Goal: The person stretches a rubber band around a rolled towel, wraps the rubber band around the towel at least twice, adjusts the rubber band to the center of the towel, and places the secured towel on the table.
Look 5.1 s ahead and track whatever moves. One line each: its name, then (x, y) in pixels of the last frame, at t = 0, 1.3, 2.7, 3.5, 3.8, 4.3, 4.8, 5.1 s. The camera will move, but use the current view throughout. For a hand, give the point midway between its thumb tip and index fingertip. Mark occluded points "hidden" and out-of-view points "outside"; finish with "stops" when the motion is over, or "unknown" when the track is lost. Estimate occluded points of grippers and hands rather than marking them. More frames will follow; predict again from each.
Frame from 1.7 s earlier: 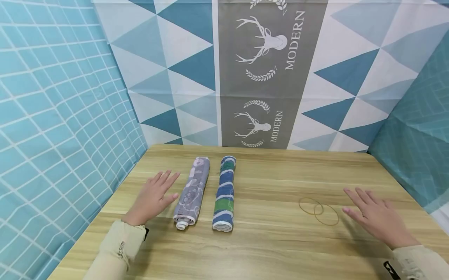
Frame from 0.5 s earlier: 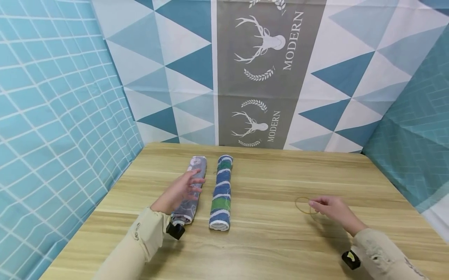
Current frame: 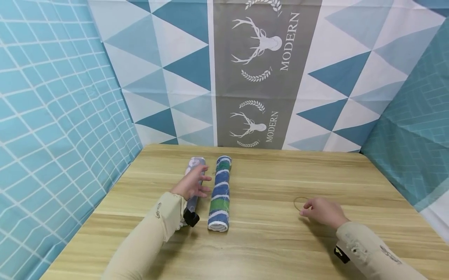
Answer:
blue and green striped rolled towel: (221, 192) (221, 192) (226, 192) (230, 165) (229, 166) (228, 167) (234, 171) (237, 170)
tan rubber band: (302, 205) (302, 205) (301, 202) (300, 203) (299, 196) (298, 188) (299, 172) (298, 169)
left hand: (202, 169) (214, 179) (223, 184) (232, 161) (234, 163) (236, 165) (241, 167) (243, 167)
right hand: (300, 213) (301, 213) (300, 212) (301, 207) (301, 197) (299, 185) (300, 168) (298, 164)

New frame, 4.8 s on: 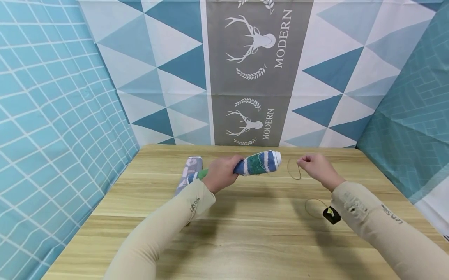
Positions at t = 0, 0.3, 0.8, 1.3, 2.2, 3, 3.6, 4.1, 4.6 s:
blue and green striped rolled towel: (230, 169) (232, 169) (236, 169) (235, 168) (239, 170) (237, 167) (239, 169) stops
tan rubber band: (294, 169) (293, 166) (289, 163) (283, 165) (285, 170) (273, 155) (271, 163) (265, 154) (264, 158)
left hand: (237, 166) (239, 165) (242, 165) (242, 163) (248, 165) (240, 162) (245, 163) (243, 159) (248, 162)
right hand: (295, 164) (293, 161) (287, 157) (283, 160) (279, 160) (275, 160) (269, 160) (266, 164) (264, 162)

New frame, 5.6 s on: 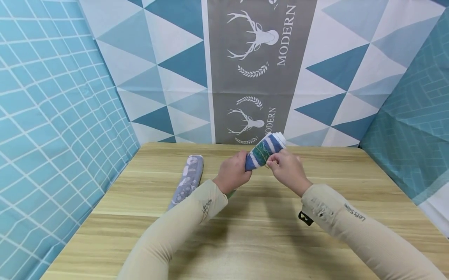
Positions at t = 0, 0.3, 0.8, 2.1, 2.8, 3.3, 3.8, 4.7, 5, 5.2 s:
blue and green striped rolled towel: (244, 165) (243, 164) (243, 164) (236, 166) (232, 167) (227, 165) (227, 165) (236, 171) stops
tan rubber band: (265, 153) (265, 153) (265, 154) (258, 159) (257, 161) (251, 162) (250, 160) (264, 166) stops
left hand: (245, 162) (244, 160) (244, 160) (238, 153) (233, 153) (229, 152) (228, 151) (240, 159) stops
right hand: (266, 165) (270, 161) (272, 163) (264, 174) (264, 177) (260, 180) (271, 172) (267, 180) (267, 187) (271, 189)

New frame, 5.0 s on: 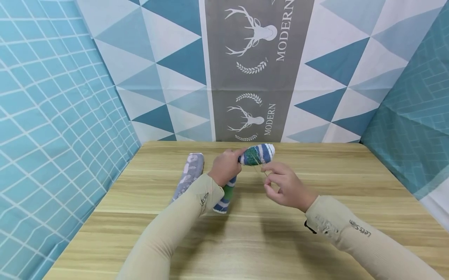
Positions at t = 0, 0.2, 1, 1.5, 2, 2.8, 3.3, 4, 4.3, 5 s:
blue and green striped rolled towel: (235, 168) (235, 168) (232, 168) (238, 172) (244, 173) (247, 177) (248, 177) (247, 177) (247, 178) (254, 181)
tan rubber band: (261, 166) (262, 165) (260, 161) (267, 165) (267, 171) (271, 175) (271, 174) (272, 172) (269, 172) (265, 163)
left hand: (238, 155) (237, 155) (235, 155) (244, 161) (253, 168) (258, 173) (253, 174) (253, 168) (250, 167) (262, 168)
right hand: (265, 184) (270, 186) (277, 168) (270, 168) (267, 172) (270, 178) (278, 177) (284, 181) (277, 185) (267, 163)

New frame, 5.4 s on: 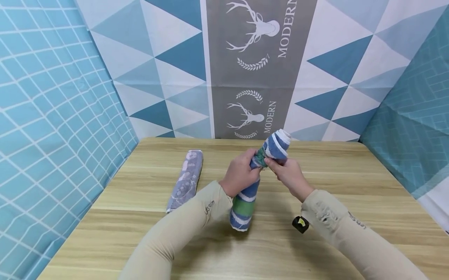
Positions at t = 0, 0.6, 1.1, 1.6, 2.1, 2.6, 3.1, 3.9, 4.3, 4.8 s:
blue and green striped rolled towel: (252, 178) (245, 171) (235, 164) (228, 163) (233, 166) (230, 162) (232, 167) (230, 170) (237, 181) (241, 185)
tan rubber band: (263, 158) (261, 153) (248, 152) (241, 149) (250, 152) (249, 150) (249, 157) (252, 152) (261, 164) (266, 177)
left hand: (257, 161) (250, 149) (237, 142) (228, 140) (236, 143) (233, 140) (234, 143) (235, 149) (250, 164) (256, 176)
right hand: (265, 164) (263, 165) (259, 179) (263, 171) (261, 169) (251, 168) (255, 176) (269, 158) (263, 168) (266, 178)

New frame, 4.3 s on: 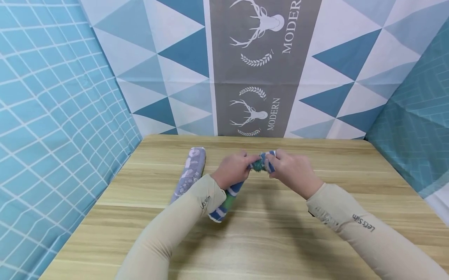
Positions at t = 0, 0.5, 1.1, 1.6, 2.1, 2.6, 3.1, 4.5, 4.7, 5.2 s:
blue and green striped rolled towel: (240, 179) (244, 183) (244, 182) (246, 184) (245, 182) (246, 178) (249, 178) (262, 184) stops
tan rubber band: (265, 163) (269, 175) (271, 173) (271, 179) (270, 174) (268, 167) (269, 166) (267, 159) (265, 160) (274, 165)
left hand: (253, 162) (259, 175) (257, 175) (260, 177) (260, 172) (259, 167) (261, 165) (264, 159) (263, 160) (267, 168)
right hand: (266, 167) (269, 176) (271, 175) (273, 182) (271, 178) (279, 169) (280, 171) unknown

